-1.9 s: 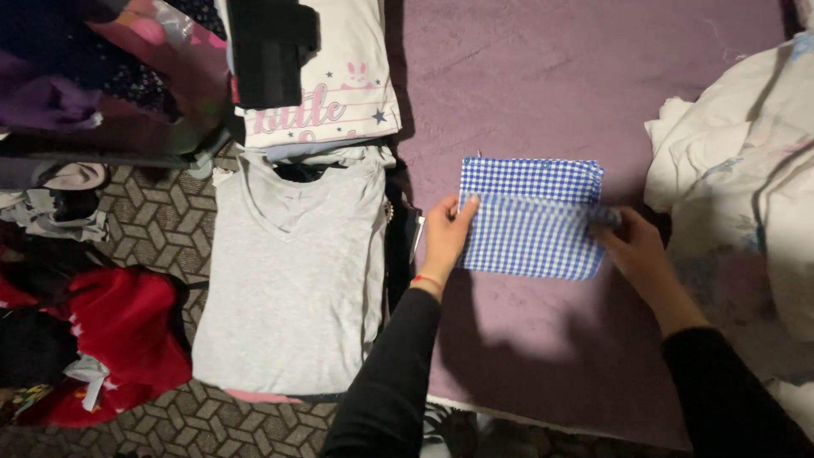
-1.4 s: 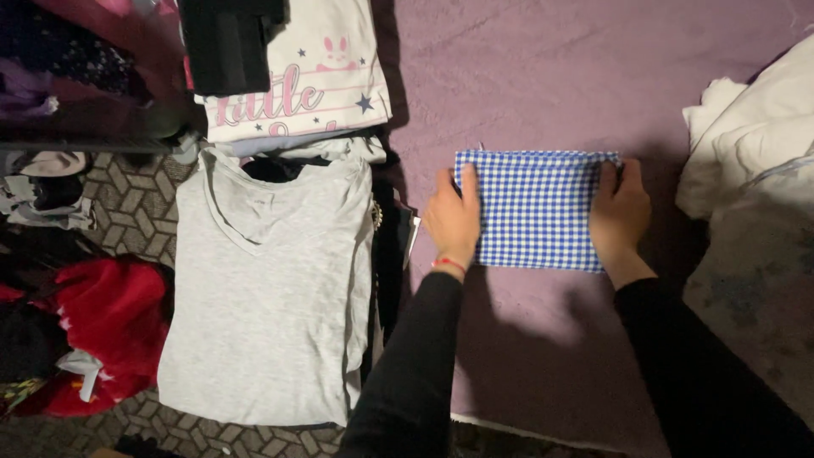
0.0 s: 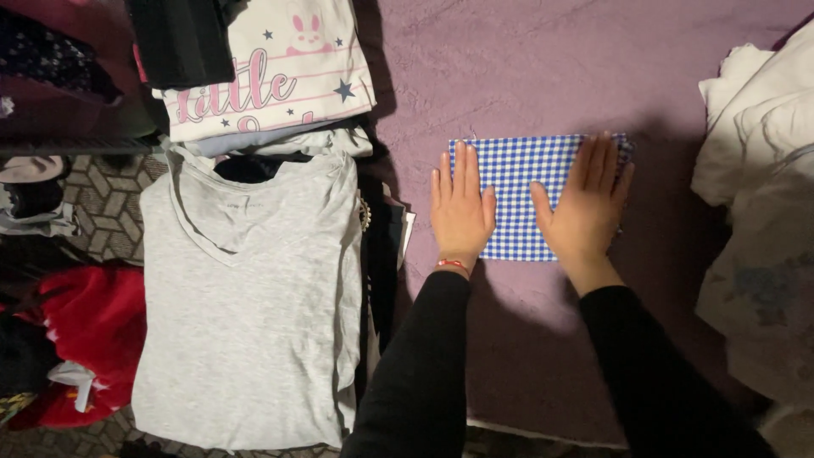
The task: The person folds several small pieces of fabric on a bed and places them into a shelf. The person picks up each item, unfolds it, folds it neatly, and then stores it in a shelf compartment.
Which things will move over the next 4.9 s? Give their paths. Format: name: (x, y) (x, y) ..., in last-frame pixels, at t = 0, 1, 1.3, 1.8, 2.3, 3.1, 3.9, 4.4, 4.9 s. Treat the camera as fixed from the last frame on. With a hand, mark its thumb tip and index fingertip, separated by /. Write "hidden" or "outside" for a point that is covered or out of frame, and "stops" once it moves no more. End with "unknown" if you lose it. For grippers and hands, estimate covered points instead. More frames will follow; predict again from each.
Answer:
blue and white checkered cloth: (537, 198) (549, 216) (552, 224) (562, 225) (572, 302) hidden hidden hidden hidden
left hand: (490, 187)/(471, 149) (483, 217)/(473, 229) (492, 227)/(464, 224) (482, 217)/(476, 218) (492, 229)/(488, 229) outside outside outside outside
right hand: (529, 182)/(585, 139) (590, 210)/(608, 226) (581, 222)/(591, 241) (590, 216)/(603, 224) (614, 274)/(629, 277) outside outside outside outside

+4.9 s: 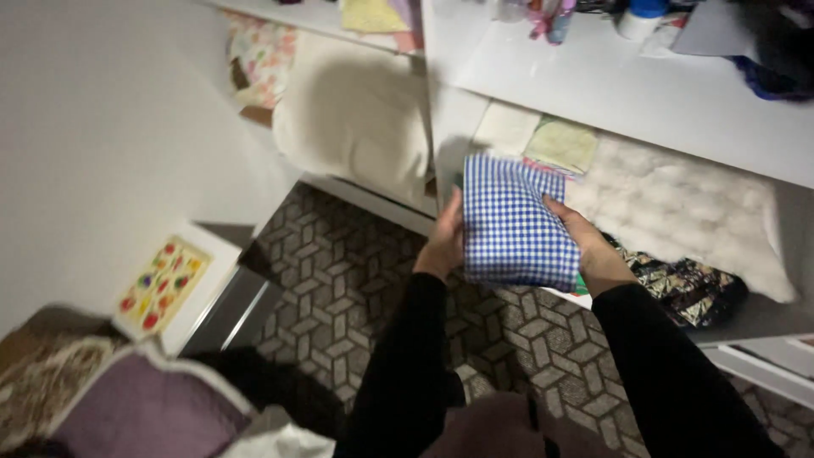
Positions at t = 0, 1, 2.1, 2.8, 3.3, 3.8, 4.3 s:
blue and white checkered cloth: (515, 224) (510, 128) (496, 143) (484, 132) (477, 121) stops
left hand: (462, 208)/(486, 208) (517, 191)/(525, 161) (500, 141)/(490, 142) (522, 181)/(521, 139) (508, 203)/(512, 160) (492, 238)/(495, 239) (420, 230)/(422, 236)
right hand: (539, 198)/(531, 205) (590, 187)/(575, 197) (559, 183)/(573, 180) (536, 188)/(568, 160) (542, 201)/(587, 171) (510, 232)/(514, 229) (425, 233)/(429, 229)

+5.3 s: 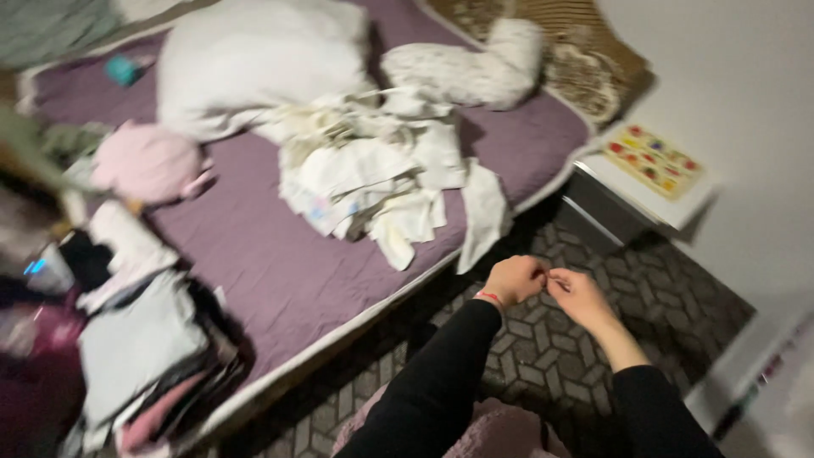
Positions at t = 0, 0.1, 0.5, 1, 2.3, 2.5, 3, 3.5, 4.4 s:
white cloth with pink and blue flowers: (317, 206) (317, 206) (317, 206) (317, 206) (317, 206) (317, 206) (323, 213) (312, 188) (253, 111)
left hand: (545, 276)/(546, 277) (515, 270)/(516, 272) (409, 269)/(413, 271) (320, 255)/(327, 267) (347, 230)/(351, 234) (343, 230)/(346, 234) (346, 232)/(350, 235) (335, 220)/(336, 219) (268, 117)/(250, 96)
right hand: (546, 281)/(545, 271) (514, 275)/(514, 268) (412, 266)/(409, 264) (346, 266)/(334, 265) (368, 250)/(375, 256) (364, 244)/(369, 253) (371, 233)/(383, 246) (365, 200)/(372, 205) (287, 67)/(294, 70)

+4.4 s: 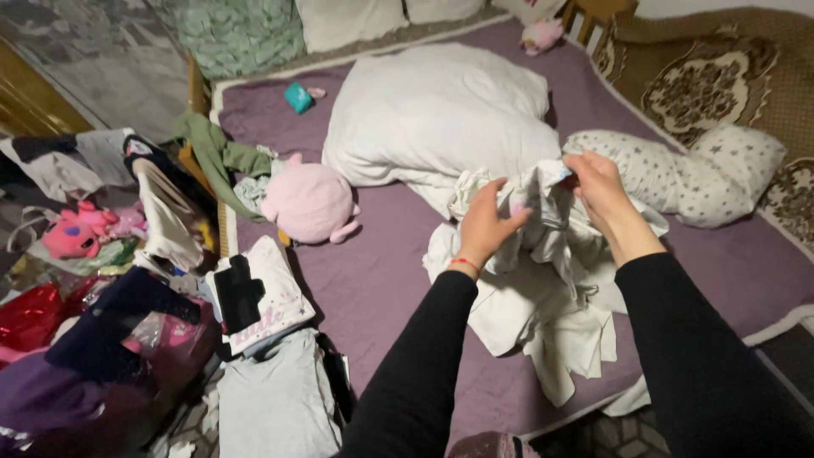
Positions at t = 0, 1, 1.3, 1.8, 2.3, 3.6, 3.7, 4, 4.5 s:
white cloth with pink and blue flowers: (532, 216) (430, 336) (434, 356) (520, 292) (470, 256) (435, 307) (423, 302) (416, 284) (406, 371)
left hand: (526, 213)/(505, 178) (456, 191)/(456, 182) (465, 279)/(448, 284) (373, 289)/(352, 271) (321, 176)/(321, 186) (267, 266)/(272, 253) (267, 251)/(268, 244) (251, 239)/(255, 233) (253, 362)/(259, 353)
right hand: (563, 156)/(567, 159) (469, 198)/(467, 198) (479, 215)/(479, 214) (729, 131)/(732, 121) (672, 156)/(677, 159) (578, 214)/(582, 213) (575, 209)/(579, 203) (580, 197)/(579, 195) (565, 327)/(565, 321)

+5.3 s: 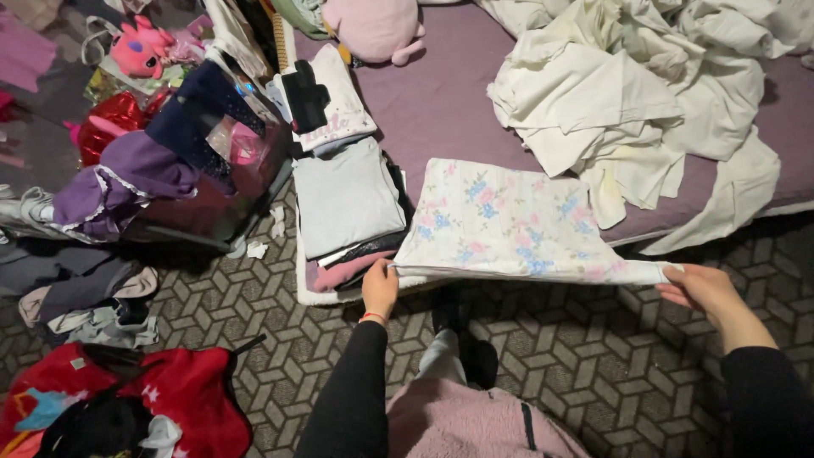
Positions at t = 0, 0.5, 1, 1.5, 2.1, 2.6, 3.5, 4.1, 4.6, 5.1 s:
white cloth with pink and blue flowers: (509, 226) (519, 224) (523, 217) (515, 214) (516, 206) (515, 213) (521, 193) (490, 139) (462, 62) (454, 71)
left hand: (391, 266)/(394, 264) (430, 214)/(432, 215) (445, 188)/(444, 190) (459, 178)/(456, 177) (466, 198)/(461, 209) (454, 213)/(452, 222) (481, 176)/(485, 180) (494, 83)/(490, 74) outside outside
right hand: (663, 268)/(664, 269) (646, 243)/(648, 245) (630, 210)/(633, 214) (481, 182)/(482, 171) (465, 181)/(463, 171) (467, 178)/(467, 177) (480, 166)/(480, 166) (499, 85)/(502, 79) outside (486, 35)/outside

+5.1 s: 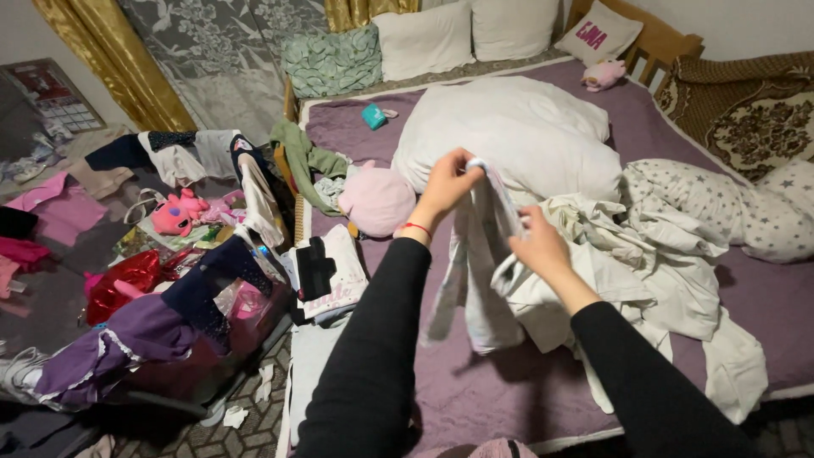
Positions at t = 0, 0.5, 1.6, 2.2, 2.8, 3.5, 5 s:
white cloth with pink and blue flowers: (481, 261) (498, 238) (489, 276) (471, 303) (466, 229) (456, 360) (468, 342)
left hand: (481, 172)/(478, 164) (428, 173)/(430, 167) (418, 225)/(420, 227) (407, 263)/(407, 258) (397, 237)/(403, 233) (418, 440)/(421, 437) (421, 319)/(420, 323)
right hand: (508, 238)/(518, 211) (576, 199)/(581, 180) (580, 237)/(575, 217) (541, 256)/(546, 246) (524, 227)/(525, 214) (531, 422)/(529, 412) (499, 311)/(504, 317)

